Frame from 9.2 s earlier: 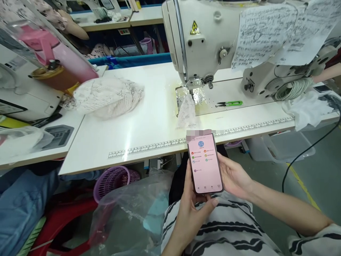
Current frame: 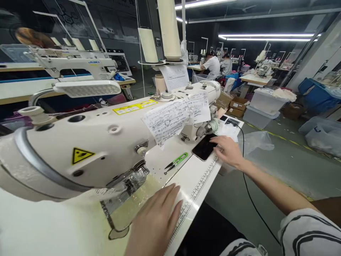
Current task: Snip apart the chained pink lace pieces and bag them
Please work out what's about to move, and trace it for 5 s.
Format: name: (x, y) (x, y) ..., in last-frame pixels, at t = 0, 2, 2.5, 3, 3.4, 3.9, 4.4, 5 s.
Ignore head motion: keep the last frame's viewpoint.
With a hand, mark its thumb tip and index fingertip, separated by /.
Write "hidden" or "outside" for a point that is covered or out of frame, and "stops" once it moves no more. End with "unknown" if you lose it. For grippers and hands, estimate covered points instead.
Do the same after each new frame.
white cloth: (228, 131) (220, 146) hidden hidden hidden (211, 150) stops
left hand: (181, 201)/(183, 186) (224, 160)/(210, 151) unknown

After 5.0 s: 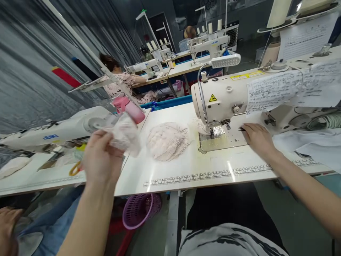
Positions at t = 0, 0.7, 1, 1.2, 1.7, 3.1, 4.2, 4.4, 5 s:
single pale pink lace piece: (123, 134) (213, 158) (209, 157) (208, 156) (210, 155) (208, 149) (203, 141) (202, 134) (204, 135)
left hand: (118, 133)/(113, 135) (209, 142)/(207, 144) (208, 139)/(206, 140) (206, 137)/(204, 137) (214, 146)/(214, 137) (211, 141)/(212, 134) (196, 156)/(202, 154) (198, 142)/(197, 141) (203, 139)/(208, 140)
right hand: (246, 131)/(241, 127) (214, 140)/(209, 136) (215, 139)/(214, 136) (217, 137)/(214, 137) (222, 136)/(216, 138) (220, 136)/(213, 136) (226, 141)/(212, 140) (216, 142)/(212, 141) (215, 136)/(212, 140)

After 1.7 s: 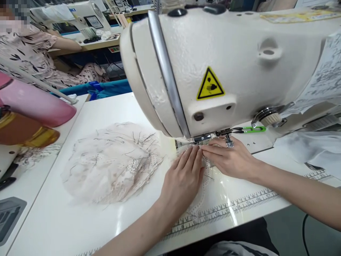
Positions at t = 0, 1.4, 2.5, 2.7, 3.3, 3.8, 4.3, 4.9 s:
single pale pink lace piece: (198, 186) (194, 173) (185, 163) (182, 153) (186, 151) (189, 155) stops
left hand: (204, 167)/(203, 151) (198, 158)/(198, 145) (175, 200)/(186, 193) (177, 178)/(174, 173) (185, 161)/(194, 159) (182, 166)/(197, 150) (185, 165)/(198, 148) (193, 165)/(200, 149)
right hand: (215, 152)/(205, 153) (212, 151)/(200, 148) (221, 158)/(200, 157) (206, 159)/(200, 158) (206, 153)/(200, 158) (205, 153)/(200, 162) (207, 151)/(203, 158) (209, 149)/(202, 150)

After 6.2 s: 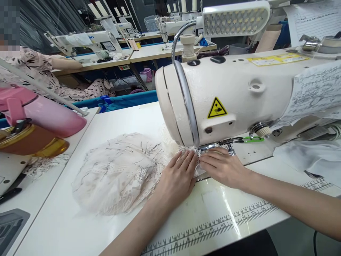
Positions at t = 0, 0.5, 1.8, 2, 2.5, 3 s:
left hand: (194, 173)/(198, 156) (199, 172)/(201, 156) (192, 168)/(196, 164) (191, 168)/(196, 164) (193, 173)/(191, 179) (195, 177)/(197, 178)
right hand: (207, 162)/(203, 167) (210, 159)/(205, 160) (209, 159)/(204, 160) (207, 160)/(202, 161) (204, 173)/(200, 172) (203, 177)/(203, 179)

